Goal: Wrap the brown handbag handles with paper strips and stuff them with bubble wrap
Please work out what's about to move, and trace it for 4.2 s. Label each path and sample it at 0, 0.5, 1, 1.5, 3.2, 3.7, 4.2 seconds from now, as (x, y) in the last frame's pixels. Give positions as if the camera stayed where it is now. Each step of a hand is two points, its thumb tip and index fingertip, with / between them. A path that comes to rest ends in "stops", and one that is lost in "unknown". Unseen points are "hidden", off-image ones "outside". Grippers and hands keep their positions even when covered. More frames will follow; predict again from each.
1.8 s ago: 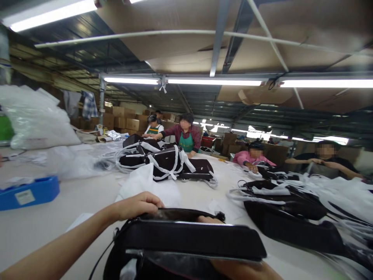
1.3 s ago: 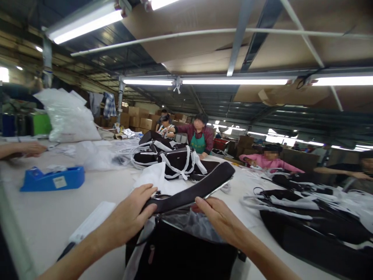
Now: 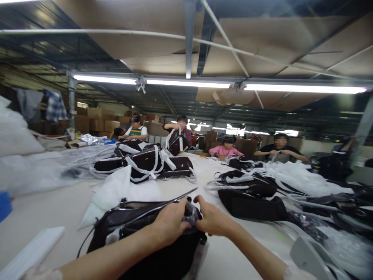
dark brown handbag: (154, 247) (160, 248) (145, 245) (155, 240) (149, 247) (145, 240) (131, 257)
clear bubble wrap: (188, 215) (171, 222) (147, 231) (147, 231) hidden hidden hidden
left hand: (186, 223)/(189, 212) (204, 229)/(203, 231) (106, 214)/(109, 217) (87, 251)/(98, 236) (133, 192)/(125, 201) (124, 186)/(138, 170) (122, 203)/(130, 202)
right hand: (200, 222)/(193, 205) (202, 212)/(194, 204) (174, 221)/(173, 230) outside/(87, 259) unknown

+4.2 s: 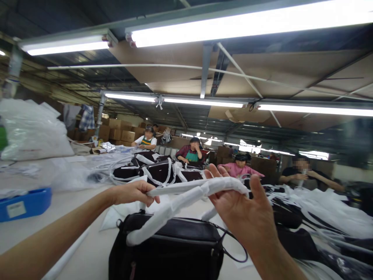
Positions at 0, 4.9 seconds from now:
dark brown handbag: (166, 250) (201, 225)
left hand: (154, 206)/(159, 207) (210, 194)/(199, 205)

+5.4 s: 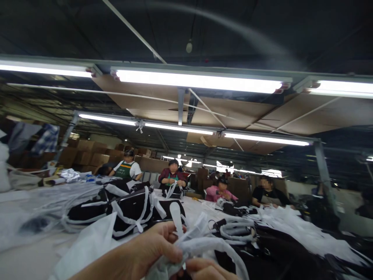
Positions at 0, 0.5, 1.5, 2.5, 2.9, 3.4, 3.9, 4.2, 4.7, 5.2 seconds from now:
dark brown handbag: (182, 272) (181, 273) (179, 278) outside outside outside outside outside outside outside
white paper strip: (184, 229) (186, 235) (181, 233) (182, 238) (180, 241) (178, 242) (178, 242) (175, 242) (172, 248) (168, 244)
left hand: (179, 265)/(189, 238) (189, 235)/(190, 248) (176, 240)/(178, 250) (169, 246)/(172, 264) (167, 252)/(174, 258) (166, 258)/(170, 275) (163, 255)/(169, 261) (168, 254)/(167, 251) (166, 256)/(167, 251) (164, 249)/(162, 252)

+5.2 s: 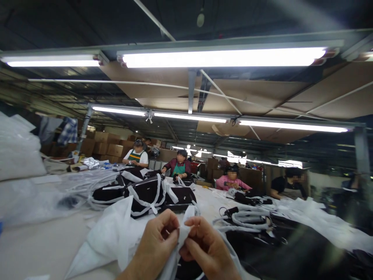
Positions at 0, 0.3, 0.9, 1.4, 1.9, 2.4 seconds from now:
dark brown handbag: (188, 271) (190, 272) (186, 269) (186, 269) (183, 267) (190, 261)
left hand: (181, 231)/(179, 234) (180, 234)/(179, 237) (172, 239)/(176, 240) (176, 236)/(181, 239) (172, 237)/(177, 241) (184, 237)/(188, 225)
right hand: (187, 239)/(185, 230) (186, 231)/(187, 234) (185, 232)/(185, 249) (180, 231)/(188, 239) (187, 234)/(183, 246) (192, 212)/(189, 219)

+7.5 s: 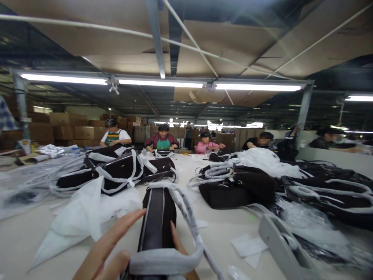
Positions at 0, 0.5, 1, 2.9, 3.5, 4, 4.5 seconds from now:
dark brown handbag: (159, 232) (157, 233) (147, 268) (150, 241) (151, 230) (143, 249) (133, 260)
white paper strip: (160, 184) (160, 184) (169, 180) (171, 153) (143, 188) stops
left hand: (131, 242)/(142, 215) outside/(169, 267) (159, 229)/(157, 223) (133, 251)/(148, 219) (146, 213)/(156, 220) (125, 236)/(129, 220) (135, 261)/(142, 274)

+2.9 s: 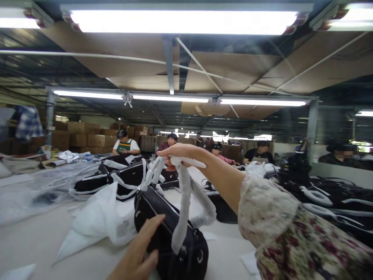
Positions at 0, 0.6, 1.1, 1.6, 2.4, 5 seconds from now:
dark brown handbag: (170, 233) (166, 231) (158, 248) (156, 248) (166, 252) (176, 238)
white paper strip: (186, 162) (168, 188) (168, 188) (168, 188) (168, 188) hidden
left hand: (151, 247)/(163, 220) (163, 213)/(169, 223) (145, 233)/(147, 220) (158, 249)/(164, 261) (178, 252)/(184, 250) (204, 255)/(202, 272)
right hand: (157, 153)/(163, 158) (193, 231)/(185, 224) (174, 252)/(171, 226) (184, 250)/(176, 219) (203, 258)/(208, 266) (225, 278)/outside

